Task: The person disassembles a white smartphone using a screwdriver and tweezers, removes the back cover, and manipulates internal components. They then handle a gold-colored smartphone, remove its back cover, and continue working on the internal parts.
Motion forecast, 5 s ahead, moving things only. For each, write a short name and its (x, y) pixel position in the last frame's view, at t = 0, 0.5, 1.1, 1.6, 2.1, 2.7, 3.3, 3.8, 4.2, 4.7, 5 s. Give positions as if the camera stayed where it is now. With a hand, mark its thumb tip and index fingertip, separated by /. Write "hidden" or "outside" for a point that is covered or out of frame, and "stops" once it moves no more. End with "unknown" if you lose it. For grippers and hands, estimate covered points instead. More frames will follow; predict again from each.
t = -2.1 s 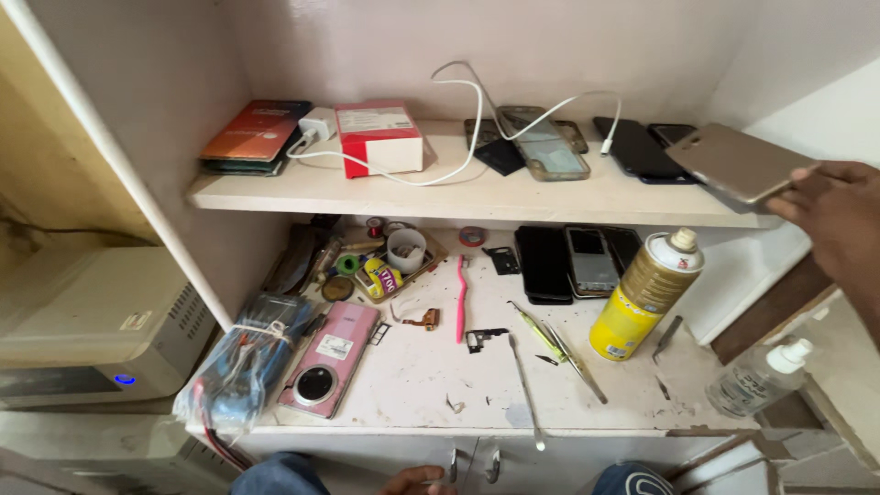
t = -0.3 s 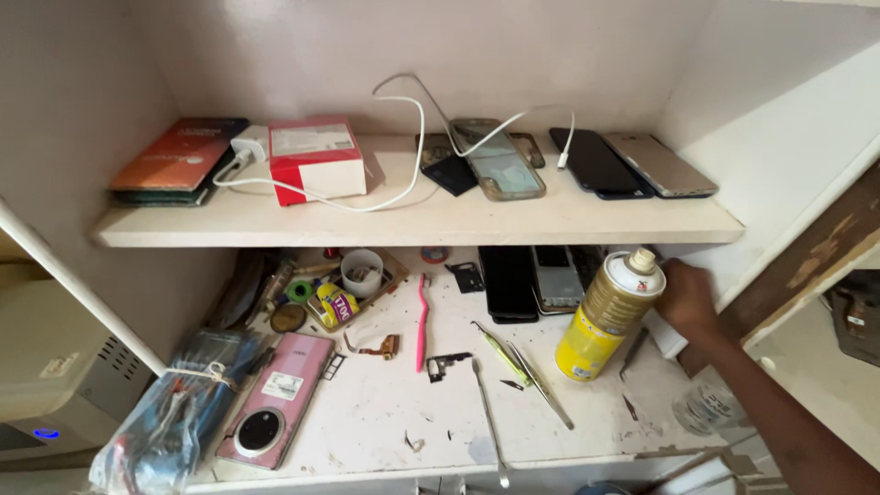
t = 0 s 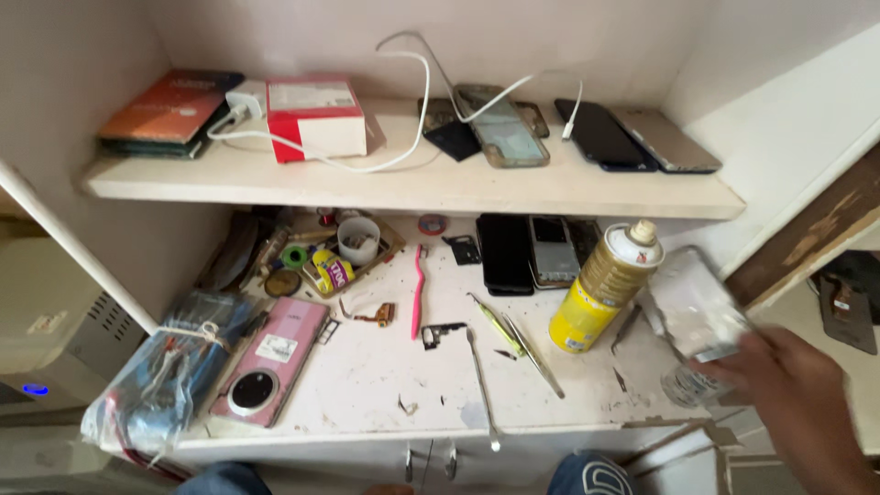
white smartphone body: (694, 305) (465, 460) (406, 471) (402, 477) (413, 486) (389, 485) (391, 479) (395, 477) (397, 476) (383, 476) (394, 477)
translucent white phone back cover: (694, 302) (461, 461) (443, 433) (393, 362) (386, 364) stops
black plastic motherboard bracket: (441, 333) (441, 333) (441, 333) (441, 333) (441, 333) (441, 333) (441, 333) (441, 326) (455, 342) (433, 356) (415, 384)
left hand: (401, 452)/(391, 433) (422, 440)/(404, 395) (356, 449)/(366, 400) (344, 450)/(386, 400) (359, 455)/(419, 422) (339, 453)/(386, 416) (340, 453)/(396, 414) (342, 449)/(401, 414) (345, 447)/(403, 409) (332, 443)/(395, 411) (344, 441)/(403, 409)
right hand: (736, 336)/(718, 351) (526, 472)/(541, 451) (449, 490)/(465, 422) (446, 409)/(421, 370) (468, 410)/(454, 400) (453, 443)/(449, 424) (446, 354)/(447, 312) (453, 338)/(451, 314) (487, 330)/(483, 318) (482, 350)/(479, 342) (464, 387)/(465, 387)

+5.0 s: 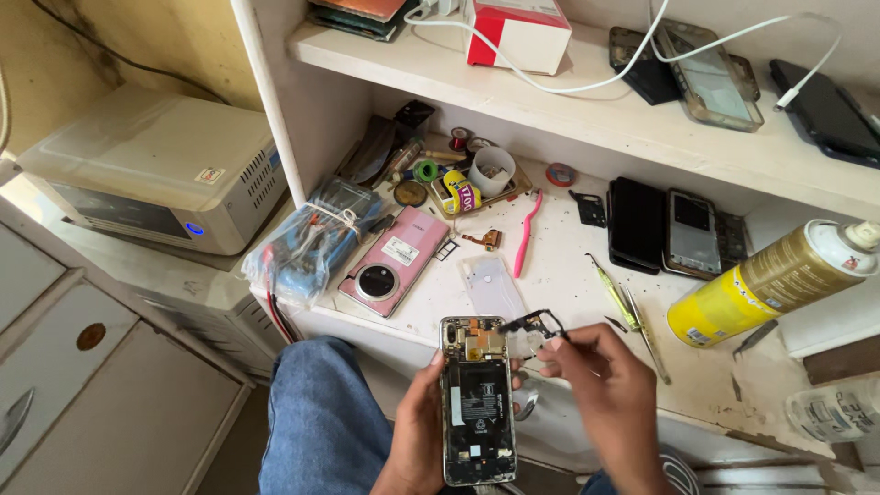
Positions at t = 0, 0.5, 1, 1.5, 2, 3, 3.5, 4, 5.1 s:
white smartphone body: (477, 400) (487, 411) (496, 416) (500, 417) (501, 416) (503, 420) (503, 419) (507, 425) (507, 428)
black plastic motherboard bracket: (533, 323) (491, 342) (497, 346) (498, 347) (495, 348) (520, 347) (524, 339) (527, 352) (500, 355)
left hand: (440, 354)/(497, 344) (453, 366)/(486, 355) (470, 361)/(498, 349) (473, 363)/(505, 353) (476, 363)/(509, 359) (464, 360)/(529, 372) (460, 359)/(528, 367) (468, 364)/(521, 368) (481, 365)/(516, 381)
right hand: (560, 343)/(559, 344) (480, 388)/(489, 358) (499, 381)/(493, 347) (517, 365)/(518, 336) (518, 374)/(522, 342) (543, 350)/(542, 337) (560, 349)/(553, 331) (525, 361)/(533, 335) (531, 402)/(509, 356)

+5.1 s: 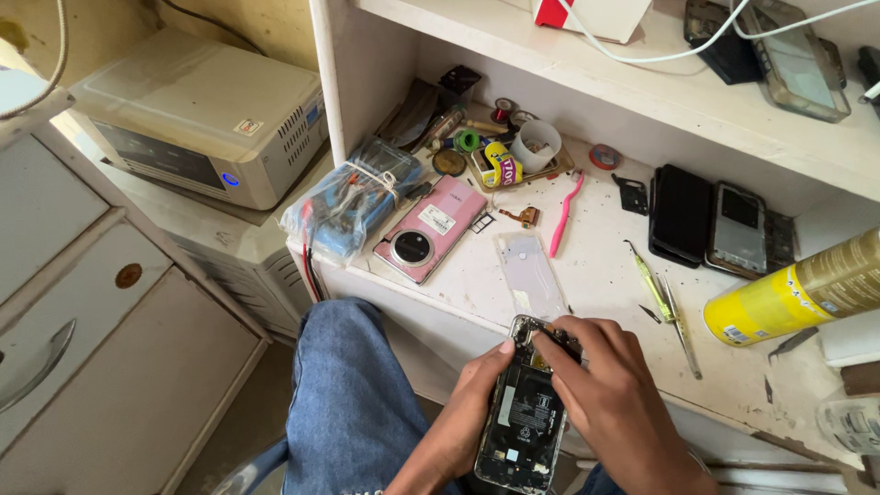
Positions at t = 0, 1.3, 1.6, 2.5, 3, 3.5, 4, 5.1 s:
white smartphone body: (527, 406) (537, 421) (538, 424) (533, 421) (533, 424) (532, 428) stops
black plastic motherboard bracket: (539, 331) (544, 350) (544, 352) (540, 354) (544, 356) (546, 360) (549, 364) (554, 367)
left hand: (506, 341)/(539, 361) (522, 366)/(540, 371) (520, 369)/(532, 369) (511, 360)/(525, 370) (511, 359)/(524, 377) (521, 367)/(528, 385) (537, 379)/(532, 393) (536, 379)/(541, 392)
right hand: (555, 382)/(538, 335) (546, 345)/(531, 341) (548, 345)/(536, 348) (552, 359)/(532, 349) (567, 370)/(547, 349) (567, 373)/(553, 358) (557, 379)/(544, 362) (562, 382)/(548, 358)

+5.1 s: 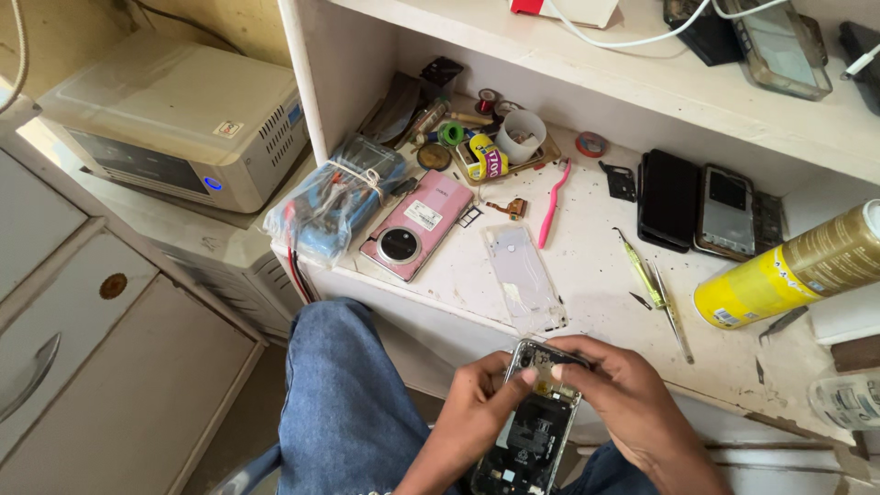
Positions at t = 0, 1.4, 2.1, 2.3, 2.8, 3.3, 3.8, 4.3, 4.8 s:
white smartphone body: (532, 425) (522, 431) (521, 432) (524, 435) (494, 417) (508, 416) (530, 425) (520, 431) (504, 425)
black plastic motherboard bracket: (549, 357) (536, 365) (534, 368) (537, 372) (526, 358) (515, 345) (532, 353) (529, 361) (515, 359)
left hand: (530, 371)/(536, 383) (528, 378)/(516, 393) (530, 379)/(515, 384) (528, 384)/(509, 390) (492, 353)/(513, 362) (491, 362)/(495, 359) (522, 371)/(529, 339) (526, 370)/(527, 360) (512, 362)/(508, 356)
right hand: (557, 372)/(542, 349) (544, 378)/(535, 361) (544, 385)/(531, 374) (543, 387)/(536, 371) (544, 385)/(519, 358) (549, 379)/(528, 364) (546, 373)/(552, 334) (552, 381)/(554, 349) (647, 302)/(657, 294)

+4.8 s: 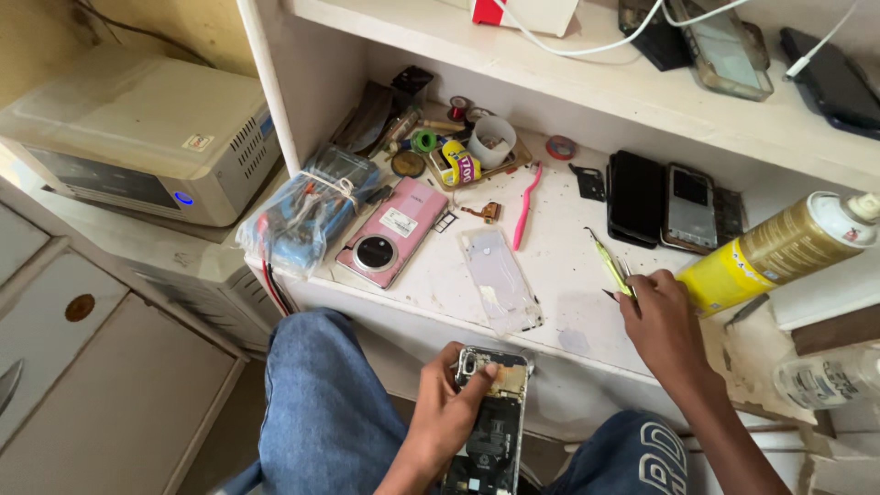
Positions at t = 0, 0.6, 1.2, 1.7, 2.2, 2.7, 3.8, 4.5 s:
black plastic motherboard bracket: (496, 360) (511, 358) (511, 361) (513, 368) (509, 362) (500, 361) (490, 353) (494, 360)
yellow-green screwdriver: (612, 267) (639, 324) (568, 400) (545, 408) (546, 409) (553, 409) (545, 410) (556, 406)
left hand: (493, 363)/(490, 357) (504, 367)/(508, 358) (504, 369)/(511, 361) (512, 378)/(508, 365) (507, 378)/(500, 361) (499, 375)/(495, 361) (489, 371)/(485, 359) (491, 375)/(490, 364)
right hand: (621, 298)/(631, 290) (671, 339)/(671, 320) (584, 424)/(589, 386) (552, 434)/(562, 415) (550, 430)/(562, 416) (541, 431)/(565, 412) (532, 410)/(544, 418) (533, 407)/(544, 398)

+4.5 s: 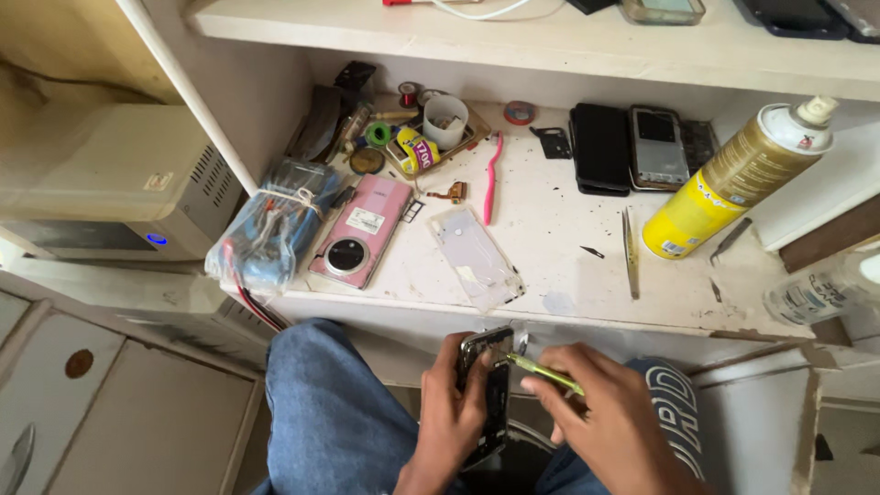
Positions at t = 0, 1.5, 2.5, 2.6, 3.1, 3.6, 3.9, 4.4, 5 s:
white smartphone body: (485, 396) (502, 416) (506, 409) (511, 413) (536, 431) (553, 448) (559, 452) (559, 451) (571, 447)
black plastic motherboard bracket: (487, 338) (513, 357) (500, 344) (500, 344) (518, 353) (529, 370) (537, 371) hidden hidden
yellow-green screwdriver: (545, 373) (536, 373) (575, 380) (588, 365) (519, 409) (530, 427) (539, 440) (542, 447) (557, 432)
left hand: (486, 353)/(484, 342) (490, 357)/(490, 356) (496, 357)/(499, 345) (496, 359)/(494, 338) (510, 371)/(506, 342) (524, 388)/(514, 355) (528, 403)/(513, 366) (518, 401)/(507, 397) (484, 402)/(471, 421)
right hand: (531, 377)/(541, 366) (541, 379)/(559, 375) (572, 391)/(567, 389) (580, 376)/(571, 371) (535, 381)/(547, 360) (537, 399)/(551, 386) (541, 403)/(557, 380) (547, 411)/(558, 377) (564, 396)/(574, 380)

